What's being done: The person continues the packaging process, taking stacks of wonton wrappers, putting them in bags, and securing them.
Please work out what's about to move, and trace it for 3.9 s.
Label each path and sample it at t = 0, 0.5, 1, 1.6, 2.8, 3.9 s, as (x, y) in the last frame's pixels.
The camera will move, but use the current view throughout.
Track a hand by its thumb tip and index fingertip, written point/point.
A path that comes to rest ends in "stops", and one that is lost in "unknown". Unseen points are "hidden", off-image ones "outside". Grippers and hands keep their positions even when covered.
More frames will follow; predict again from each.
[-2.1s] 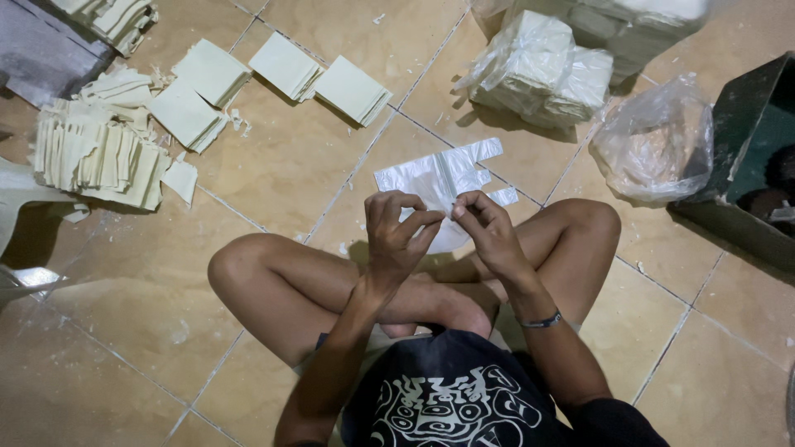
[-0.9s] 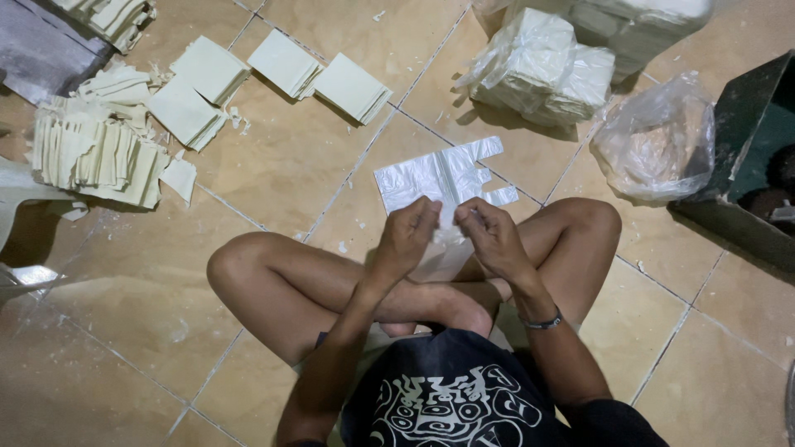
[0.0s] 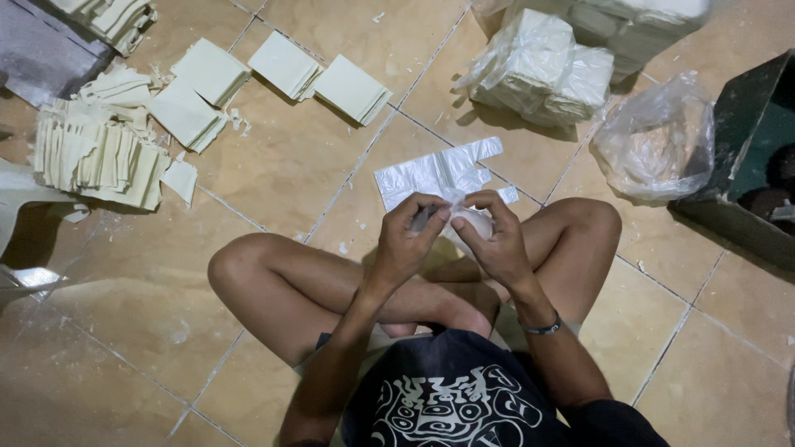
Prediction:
clear plastic bag: (455, 226) (454, 228) (438, 213) (445, 230) (413, 175) (430, 187)
left hand: (447, 216)/(448, 214) (447, 214)/(447, 209) (446, 210)/(411, 191) (447, 215)/(448, 214) (432, 201)/(433, 199) (404, 202)/(397, 193)
right hand: (455, 225)/(465, 210) (473, 215)/(465, 204) (457, 210)/(457, 210) (458, 213)/(460, 216) (450, 209)/(451, 182) (451, 215)/(450, 206)

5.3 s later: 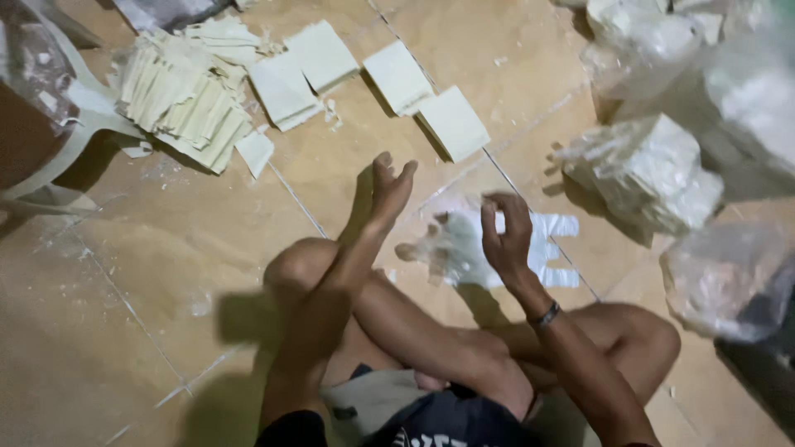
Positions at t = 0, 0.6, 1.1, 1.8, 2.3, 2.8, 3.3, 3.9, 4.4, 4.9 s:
clear plastic bag: (457, 246) (457, 246) (457, 246) (457, 246) (457, 246) (457, 246) (457, 246) (498, 275) (516, 283) (513, 275)
stack of square wonton wrappers: (397, 77) (394, 76) (395, 72) (397, 69) (497, 210) (525, 320) (522, 338) (499, 337) (528, 305) (512, 272)
left hand: (418, 170)/(388, 162) (414, 140)/(385, 102) (413, 136)/(385, 101) (399, 128)/(375, 99) (443, 181)/(426, 178) (561, 312)/(511, 277) (501, 287)/(470, 248) (496, 296)/(493, 286) (495, 317)/(487, 312) (549, 380)/(540, 378)
right hand: (490, 210)/(487, 207) (395, 82)/(428, 70) (382, 70)/(419, 81) (396, 71)/(407, 60) (500, 221)/(515, 197) (543, 301)/(519, 297) (518, 346)/(523, 330) (502, 328)/(480, 342) (537, 291)/(521, 286) (523, 290)/(508, 278)

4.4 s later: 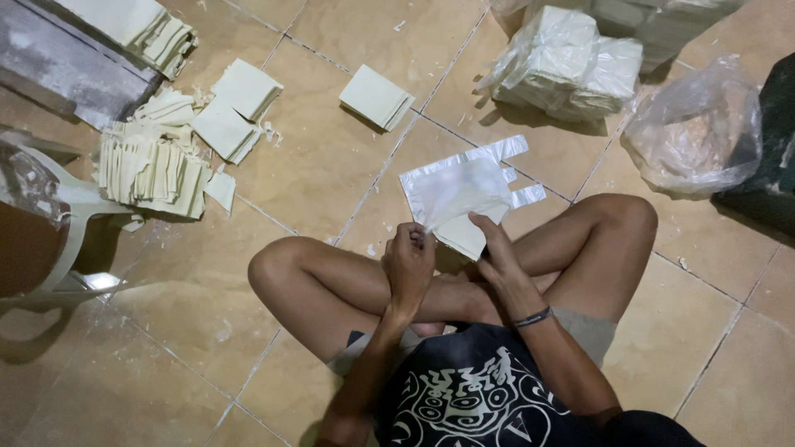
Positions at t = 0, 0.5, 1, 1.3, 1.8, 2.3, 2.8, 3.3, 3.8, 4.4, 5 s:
clear plastic bag: (465, 211) (466, 206) (446, 240) (451, 219) (467, 194) (459, 193) (468, 199) stops
stack of square wonton wrappers: (470, 223) (462, 204) (437, 232) (444, 220) (465, 188) (458, 185) (462, 192) stops
left hand: (430, 241)/(423, 239) (492, 277)/(485, 277) (478, 221)/(470, 213) (511, 237)/(509, 210) (470, 262)/(470, 260) (440, 255)/(442, 252) (454, 252)/(455, 249) (477, 260)/(466, 242) (483, 258)/(478, 259) (464, 271)/(454, 273) (461, 257)/(451, 261)
right hand: (467, 207)/(461, 210) (476, 215)/(461, 211) (473, 221)/(458, 219) (496, 228)/(480, 227) (477, 200)/(465, 202) (495, 184)/(480, 189) (498, 230)/(524, 190) (546, 216)/(539, 214) (519, 194)/(516, 192) (521, 224)/(522, 226) (531, 206)/(534, 214)

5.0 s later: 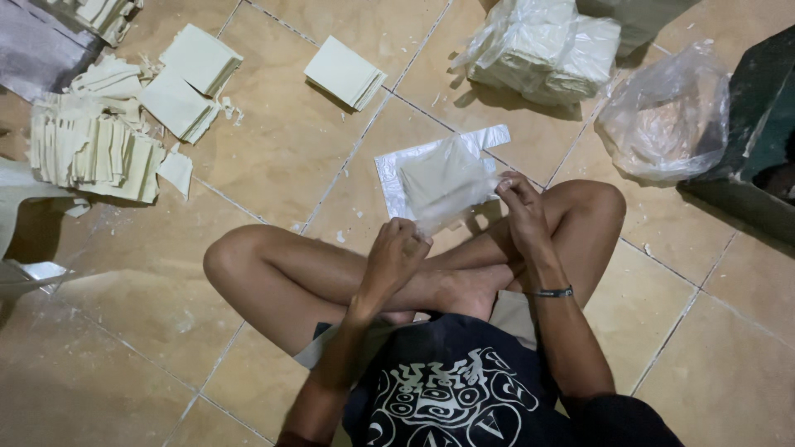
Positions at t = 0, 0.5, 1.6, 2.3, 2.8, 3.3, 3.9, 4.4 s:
left hand: (431, 246)/(422, 249) (431, 213)/(414, 230) (429, 192)/(435, 180) (442, 194)/(436, 186) (451, 194)/(453, 189) (446, 191)/(449, 194) (454, 201)/(460, 198) (452, 213)/(459, 206)
right hand: (504, 192)/(507, 201) (480, 238)/(492, 241) (468, 183)/(458, 168) (456, 201)/(465, 194) (451, 198)/(452, 195) (459, 192)/(460, 193) (453, 211)/(468, 209) (458, 207)/(455, 206)

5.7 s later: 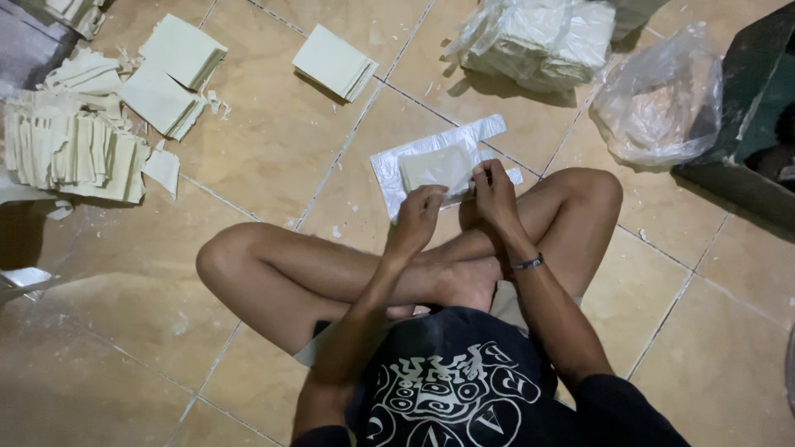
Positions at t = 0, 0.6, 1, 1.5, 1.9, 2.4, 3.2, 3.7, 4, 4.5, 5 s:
left hand: (438, 198)/(449, 197) (450, 198)/(448, 193) (453, 191)/(450, 192) (452, 194)/(452, 193) (449, 192)/(449, 192) (447, 192)/(446, 193) (445, 194)/(452, 191) (438, 195)/(447, 192) (438, 198)/(445, 196) (457, 209)/(448, 201) (438, 206)/(442, 201)
right hand: (481, 175)/(478, 180) (448, 182)/(443, 179) (459, 194)/(456, 183) (468, 180)/(465, 183) (462, 197)/(459, 194) (459, 204)/(455, 202) (464, 196)/(465, 199) (456, 208)/(458, 208) (453, 209)/(456, 208) (452, 189)/(455, 197) (450, 201)/(451, 206)

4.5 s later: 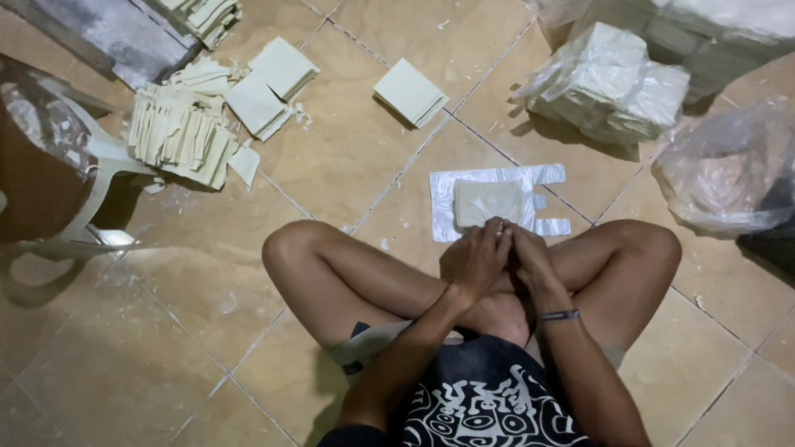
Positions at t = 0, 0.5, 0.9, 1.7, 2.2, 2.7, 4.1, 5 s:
clear plastic bag: (487, 204) (489, 203) (491, 201) (493, 201) (493, 201) (490, 200) (653, 110) (669, 76)
stack of square wonton wrappers: (487, 204) (489, 203) (491, 200) (493, 201) (493, 200) (490, 199) (653, 107) (669, 76)
left hand: (509, 241)/(501, 232) (491, 235)/(495, 231) (499, 238)/(493, 236) (505, 237)/(495, 240) (489, 237)/(486, 238) (500, 207)/(465, 205) (494, 226)/(489, 205) (486, 231)/(485, 212)
right hand: (505, 222)/(505, 231) (500, 234)/(499, 238) (499, 236)/(498, 236) (509, 240)/(503, 235) (516, 233)/(522, 233) (504, 200)/(525, 204) (668, 117)/(649, 118) (525, 213)/(533, 207)

